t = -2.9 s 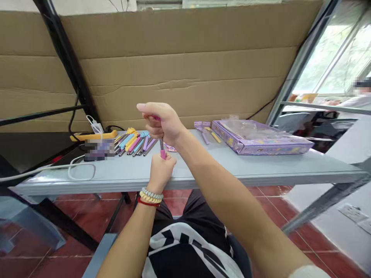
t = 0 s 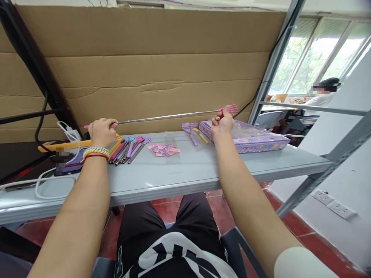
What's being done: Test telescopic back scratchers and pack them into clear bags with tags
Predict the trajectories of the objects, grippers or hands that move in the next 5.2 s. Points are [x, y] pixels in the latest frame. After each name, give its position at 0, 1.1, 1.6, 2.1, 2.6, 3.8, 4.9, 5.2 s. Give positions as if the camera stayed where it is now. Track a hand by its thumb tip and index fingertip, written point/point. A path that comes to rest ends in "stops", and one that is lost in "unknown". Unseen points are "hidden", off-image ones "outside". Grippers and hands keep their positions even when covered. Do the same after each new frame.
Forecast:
pink telescopic back scratcher: [162, 117] [161, 123] [167, 121] [159, 134] [163, 129] [175, 120] [163, 133] [164, 133]
left hand: [115, 126]/[118, 125] [96, 122]/[98, 126] [114, 119]/[113, 130] [158, 134]/[150, 138] [161, 131]/[162, 131] [113, 127]/[118, 126] [163, 135]/[162, 136] [165, 135]/[163, 139]
right hand: [229, 100]/[223, 112] [244, 107]/[235, 115] [236, 102]/[226, 112] [160, 127]/[168, 133] [168, 120]/[172, 126] [249, 103]/[239, 115] [166, 129]/[169, 132] [165, 135]/[167, 130]

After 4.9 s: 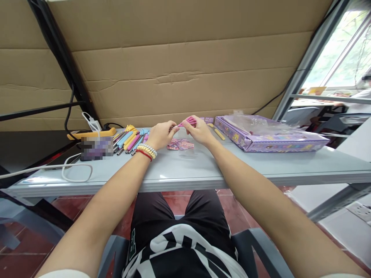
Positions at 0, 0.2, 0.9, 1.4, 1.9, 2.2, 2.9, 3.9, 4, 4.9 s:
pink telescopic back scratcher: [178, 126] [179, 126] [180, 124] [196, 108] [186, 111] [190, 118] [184, 122] [203, 118] [203, 118] [194, 121]
clear plastic bag: [187, 150] [187, 150] [187, 150] [187, 150] [187, 150] [187, 150] [187, 150] [187, 150] [185, 138] [171, 124]
left hand: [178, 128]/[176, 129] [180, 128]/[178, 132] [175, 127]/[173, 132] [131, 115]/[133, 116] [128, 117]/[128, 117] [132, 123]/[133, 123] [179, 125]/[175, 130] [183, 134]/[179, 140] [185, 143]/[180, 146] [181, 131]/[173, 132]
right hand: [182, 121]/[185, 125] [181, 127]/[182, 123] [185, 123]/[189, 120] [275, 98]/[271, 100] [261, 106]/[261, 109] [260, 112]/[272, 108] [188, 112]/[197, 113] [194, 116]/[198, 123] unknown

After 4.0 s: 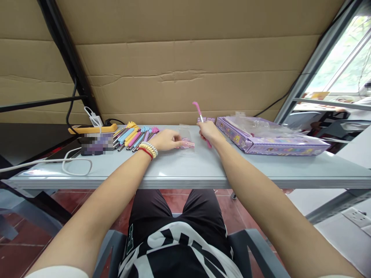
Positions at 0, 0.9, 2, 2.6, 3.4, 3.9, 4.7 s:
pink telescopic back scratcher: [204, 118] [196, 120] [189, 127] [187, 128] [186, 126] [185, 125] [174, 126]
clear plastic bag: [185, 137] [172, 122] [137, 104] [142, 108] [151, 115] [151, 112] [138, 103]
left hand: [186, 141]/[180, 144] [182, 130]/[173, 131] [166, 116]/[162, 122] [167, 115]/[164, 122] [163, 115]/[163, 122] [169, 114]/[167, 123] [162, 107]/[160, 114]

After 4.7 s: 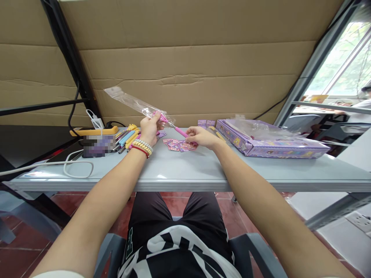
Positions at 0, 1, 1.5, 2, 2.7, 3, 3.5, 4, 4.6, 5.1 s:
pink telescopic back scratcher: [175, 128] [171, 123] [175, 118] [175, 120] [173, 116] [168, 118] [170, 120] [180, 124] [171, 120] [180, 120]
clear plastic bag: [140, 107] [161, 115] [173, 113] [173, 115] [170, 112] [165, 115] [167, 117] [179, 120] [169, 116] [178, 115]
left hand: [164, 110]/[161, 117] [174, 122]/[174, 126] [186, 136]/[182, 139] [187, 139]/[182, 141] [184, 130]/[180, 131] [179, 127]/[176, 129] [180, 131]/[175, 134] [185, 130]/[184, 137] [180, 127]/[176, 132] [184, 130]/[181, 137]
right hand: [184, 142]/[186, 137] [180, 141]/[183, 130] [178, 145]/[182, 131] [181, 142]/[180, 121] [178, 142]/[179, 120] [177, 145]/[177, 124] [177, 137]/[182, 139] [179, 137]/[184, 139] [176, 146]/[177, 144] [178, 141]/[180, 139]

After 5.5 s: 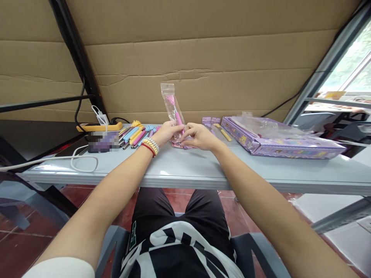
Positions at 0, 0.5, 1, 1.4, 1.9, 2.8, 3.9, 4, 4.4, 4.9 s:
pink telescopic back scratcher: [176, 114] [174, 114] [172, 113] [169, 112] [169, 115] [179, 113] [176, 113] [176, 113] [183, 128] [188, 135]
clear plastic bag: [174, 110] [170, 110] [168, 107] [164, 105] [165, 109] [177, 105] [175, 106] [175, 106] [184, 125] [192, 130]
pink paper tag: hidden hidden hidden hidden hidden hidden [189, 142] [190, 142] [202, 123] [210, 119]
left hand: [187, 126]/[183, 130] [183, 123]/[181, 125] [183, 124]/[180, 124] [184, 128]/[181, 128] [184, 126]/[182, 127] [191, 129]/[185, 137] [177, 135]/[176, 132] [178, 136]/[176, 132] [183, 145]/[182, 142] [183, 152]/[188, 148]
right hand: [181, 145]/[180, 142] [180, 140]/[178, 137] [180, 136]/[179, 136] [181, 133]/[182, 136] [180, 142]/[178, 135] [180, 142]/[189, 136] [192, 146]/[195, 143] [193, 149]/[196, 146] [203, 124]/[204, 125] [210, 120]/[210, 121]

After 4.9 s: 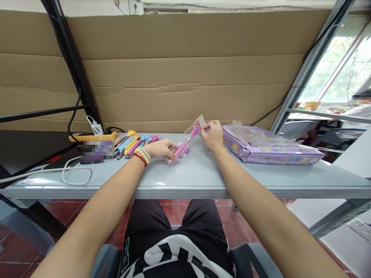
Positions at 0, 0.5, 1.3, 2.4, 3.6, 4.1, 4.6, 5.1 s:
pink telescopic back scratcher: [183, 144] [182, 143] [185, 137] [183, 134] [184, 136] [184, 138] [182, 137] [185, 137]
clear plastic bag: [187, 139] [187, 139] [191, 133] [189, 132] [188, 134] [187, 135] [186, 134] [190, 134]
pink paper tag: [203, 129] [213, 124] [221, 123] [217, 130] [209, 132] [208, 135] [205, 133] [212, 127]
left hand: [178, 162]/[183, 157] [174, 157]/[177, 153] [169, 146]/[169, 142] [165, 139]/[166, 136] [166, 141]/[168, 138] [166, 142]/[167, 140] [168, 141]/[167, 139] [170, 147]/[170, 142]
right hand: [204, 129]/[203, 131] [215, 125]/[218, 125] [222, 121]/[222, 120] [219, 135]/[219, 128] [211, 132]/[212, 130] [210, 138]/[209, 132] [208, 133]/[209, 129] [209, 128]/[212, 128]

